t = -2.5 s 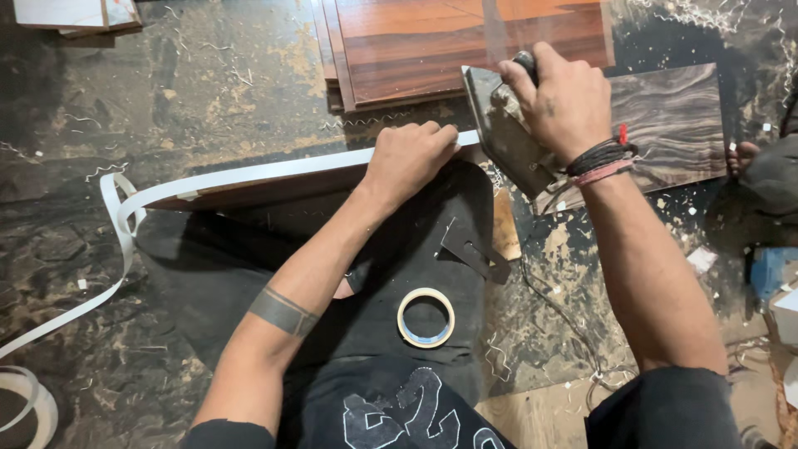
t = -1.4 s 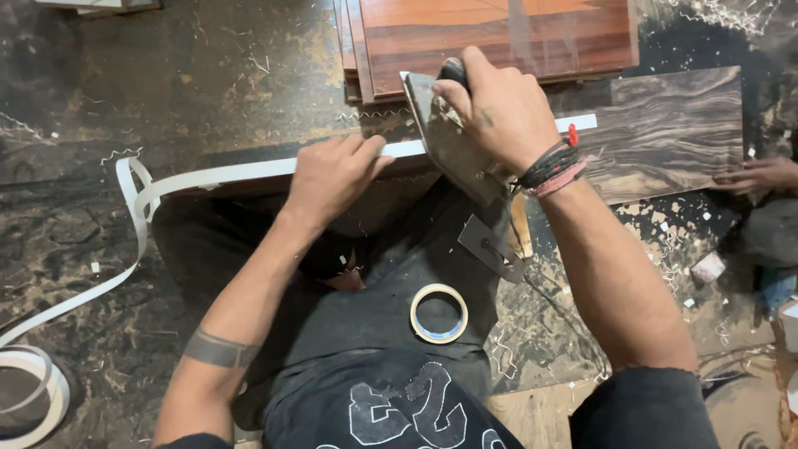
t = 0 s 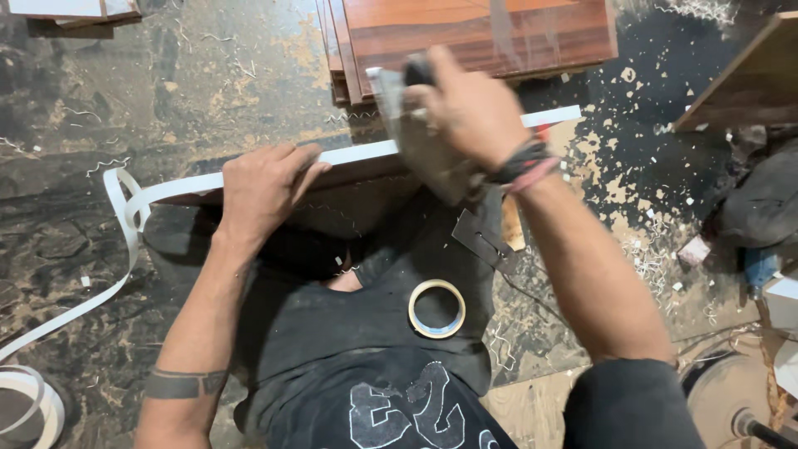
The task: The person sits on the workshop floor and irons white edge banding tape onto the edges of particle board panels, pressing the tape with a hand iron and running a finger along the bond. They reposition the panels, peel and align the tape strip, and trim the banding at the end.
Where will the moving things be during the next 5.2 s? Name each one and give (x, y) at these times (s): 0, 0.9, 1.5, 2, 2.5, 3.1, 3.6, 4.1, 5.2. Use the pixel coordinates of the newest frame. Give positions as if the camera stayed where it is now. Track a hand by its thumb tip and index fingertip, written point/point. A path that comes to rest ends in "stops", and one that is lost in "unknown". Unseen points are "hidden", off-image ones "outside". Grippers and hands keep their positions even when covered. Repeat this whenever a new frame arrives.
metal hand iron with black handle: (426, 131) (474, 128) (296, 150) (450, 114) (527, 110) (370, 145) (236, 165) (221, 162) (215, 171)
red-brown wood-grain panel: (355, 172) (372, 179) (278, 202) (307, 188) (347, 177) (314, 186) (316, 201) (329, 197) (315, 205)
white edge banding strip: (362, 152) (365, 153) (222, 178) (257, 155) (321, 155) (277, 169) (166, 184) (170, 178) (283, 167)
left hand: (327, 166)/(314, 153) (327, 170)/(318, 156) (223, 186)/(205, 166) (236, 165)/(213, 146) (213, 181)/(205, 163) (221, 186)/(204, 171) (179, 183)/(168, 166) (188, 159)/(190, 162) (160, 192)/(141, 158)
right hand: (419, 89)/(435, 68) (472, 79)/(492, 61) (250, 101)/(278, 76) (445, 69)/(465, 52) (537, 65)/(549, 63) (345, 101)/(368, 84) (183, 123)/(217, 113) (167, 115)/(203, 109) (159, 127)/(197, 118)

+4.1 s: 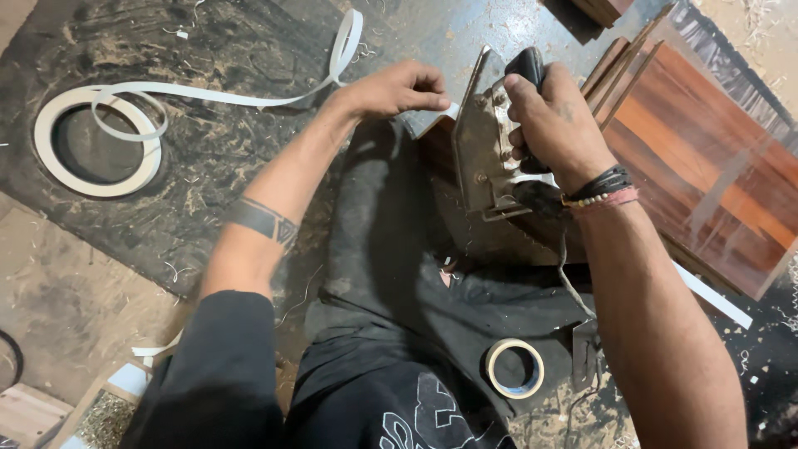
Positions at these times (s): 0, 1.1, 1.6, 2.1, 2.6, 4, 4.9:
metal hand iron with black handle: (496, 135) (487, 138) (562, 185) (630, 237) (649, 259) (482, 132) (731, 321)
red-brown wood-grain panel: (536, 224) (534, 224) (508, 197) (585, 236) (558, 221) (526, 228) (541, 220)
white edge banding strip: (449, 111) (541, 180) (507, 153) (612, 192) (577, 205) (651, 258) (582, 214)
left hand: (459, 107)/(447, 106) (405, 105)/(421, 72) (453, 120)/(458, 99) (617, 163)/(647, 130) (434, 118)/(441, 98) (429, 108)/(445, 71) (408, 111)/(417, 98)
right hand: (511, 78)/(526, 92) (498, 80)/(516, 94) (583, 141)/(590, 143) (661, 206)/(661, 210) (686, 232)/(686, 236) (489, 76)/(514, 85) (776, 303)/(781, 306)

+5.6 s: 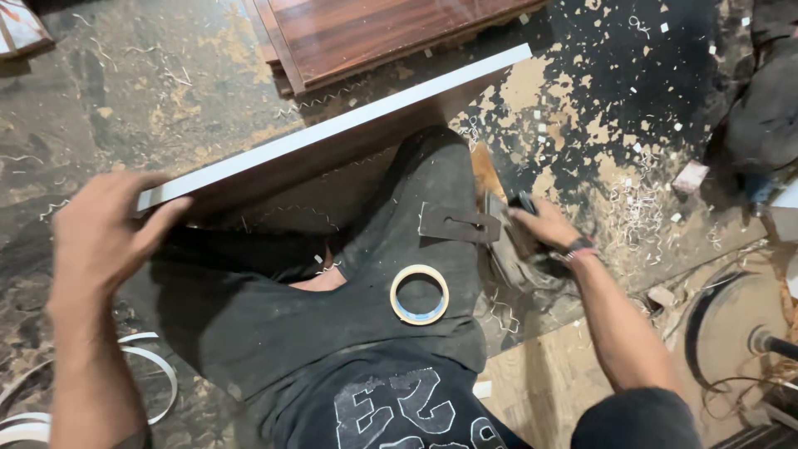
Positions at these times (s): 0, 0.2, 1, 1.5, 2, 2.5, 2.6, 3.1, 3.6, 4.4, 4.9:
metal hand iron with black handle: (515, 239) (499, 187) (489, 170) stops
red-brown wood-grain panel: (343, 147) (324, 159) (354, 146) (371, 136) (339, 160) (334, 158) (317, 163) (335, 154) (320, 162) (346, 147) (336, 149)
white edge banding strip: (343, 122) (323, 139) (377, 122) (375, 124) (333, 146) (325, 145) (309, 151) (327, 141) (303, 153) (340, 136) (329, 138)
left hand: (182, 203)/(158, 188) (279, 175)/(261, 151) (378, 133)/(358, 131) (374, 136)/(351, 134) (323, 162)/(295, 159) (148, 154)/(153, 179) (148, 157)/(157, 181) (153, 160)/(144, 167) (401, 146)/(385, 66) (195, 210)/(150, 186) (240, 137)/(193, 98)
right hand: (506, 209)/(511, 204) (480, 156)/(489, 153) (444, 102)/(451, 91) (497, 80)/(498, 70) (492, 30)/(492, 37) (404, 55)/(398, 37) (299, 122)/(276, 78) (436, 41)/(427, 15) (475, 33)/(464, 15) (173, 209)/(120, 147) (453, 63)/(463, 4)

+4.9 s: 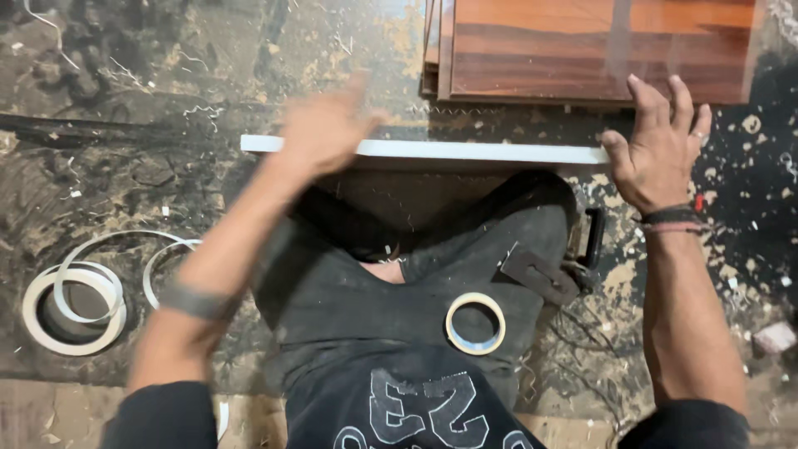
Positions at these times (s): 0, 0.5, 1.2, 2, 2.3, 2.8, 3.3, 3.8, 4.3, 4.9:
red-brown wood-grain panel: (455, 163) (460, 165) (457, 157) (447, 166) (444, 167) (443, 166) (439, 165) (449, 165) (426, 173) (452, 163)
white edge banding strip: (455, 151) (465, 151) (457, 143) (450, 152) (447, 156) (445, 155) (441, 155) (470, 158) (428, 163) (460, 155)
flat slotted metal blade: (540, 274) (540, 274) (540, 274) (540, 274) (540, 274) (540, 274) (540, 274) (532, 266) (539, 219) (514, 153)
left hand: (383, 119)/(358, 70) (493, 125)/(462, 102) (287, 87)/(287, 99) (280, 99)/(286, 111) (279, 103)/(286, 113) (282, 107)/(277, 119) (285, 110)/(269, 123) (462, 176)/(458, 153) (527, 192)/(543, 164) (509, 135)/(531, 124)
right hand: (604, 133)/(637, 84) (610, 134)/(622, 97) (307, 150)/(308, 90) (709, 128)/(666, 119) (674, 153)/(657, 155) (678, 157)/(665, 148) (652, 180)/(645, 176) (512, 272)/(535, 243) (562, 210)/(560, 206) (678, 151)/(652, 139)

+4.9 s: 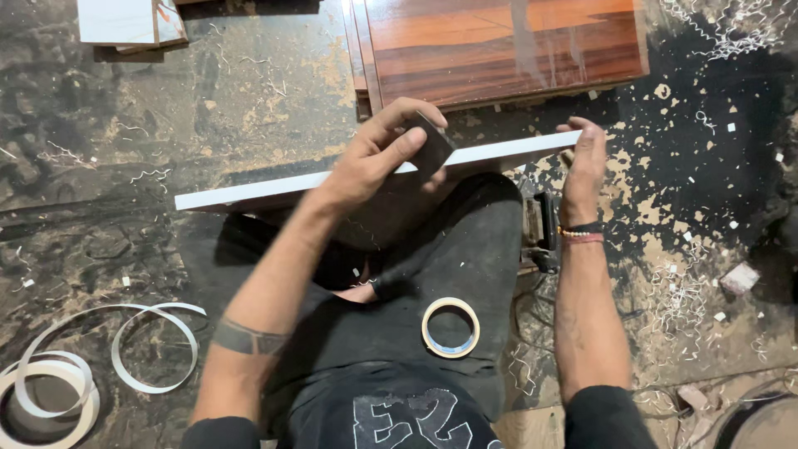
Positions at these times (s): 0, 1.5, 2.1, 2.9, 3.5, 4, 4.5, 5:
red-brown wood-grain panel: (393, 175) (407, 186) (389, 184) (380, 186) (375, 191) (353, 191) (365, 194) (368, 191)
white edge banding strip: (399, 166) (414, 180) (389, 179) (378, 178) (339, 184) (313, 189) (327, 186) (365, 184)
flat slotted metal blade: (429, 150) (531, 141) (357, 125) (460, 148) (293, 177) (258, 185) (234, 180) (480, 157)
left hand: (428, 136)/(445, 123) (514, 150)/(527, 145) (435, 129)/(447, 106) (204, 184)/(183, 165) (224, 200)/(222, 186) (257, 212)/(216, 175) (256, 214)/(195, 177) (230, 216)/(219, 198)
right hand: (594, 125)/(572, 118) (581, 146)/(556, 136) (583, 139)/(566, 125) (483, 146)/(457, 131) (336, 169)/(317, 170) (291, 182)/(279, 176) (276, 163)/(266, 166) (508, 141)/(477, 148)

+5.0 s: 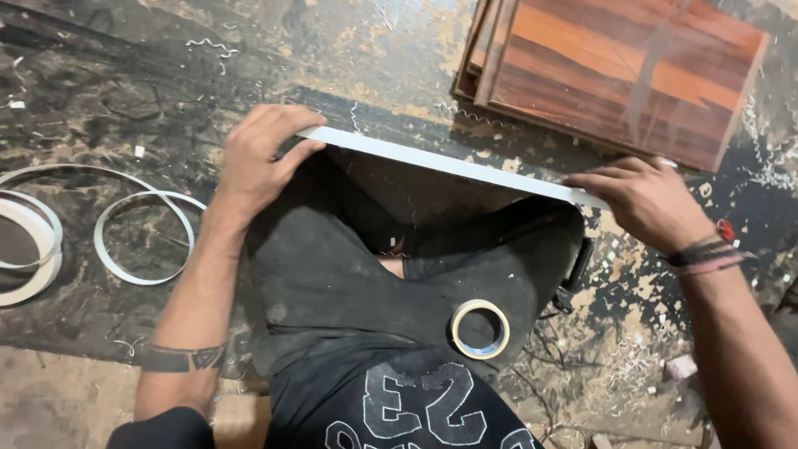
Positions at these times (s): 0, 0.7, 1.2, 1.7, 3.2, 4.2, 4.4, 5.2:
red-brown wood-grain panel: (474, 181) (474, 186) (480, 178) (490, 186) (540, 190) (539, 189) (552, 200) (715, 231)
white edge banding strip: (474, 172) (388, 153) (478, 167) (490, 180) (495, 228) (518, 227) (526, 231) hidden
flat slotted metal blade: (576, 191) (373, 133) (467, 135) (580, 195) (559, 229) (584, 233) (586, 237) (719, 279)
left hand: (320, 142)/(318, 119) (321, 149)/(319, 126) (363, 171)/(364, 133) (391, 176)/(393, 150) (387, 219)/(399, 206) (387, 219)/(397, 203) (396, 222)/(408, 203) (380, 224)/(385, 201)
right hand: (600, 185)/(566, 177) (394, 141)/(362, 127) (480, 144)/(463, 124) (597, 200)/(575, 184) (517, 234)/(513, 205) (542, 226)/(538, 211) (547, 232)/(542, 214) (711, 278)/(730, 268)

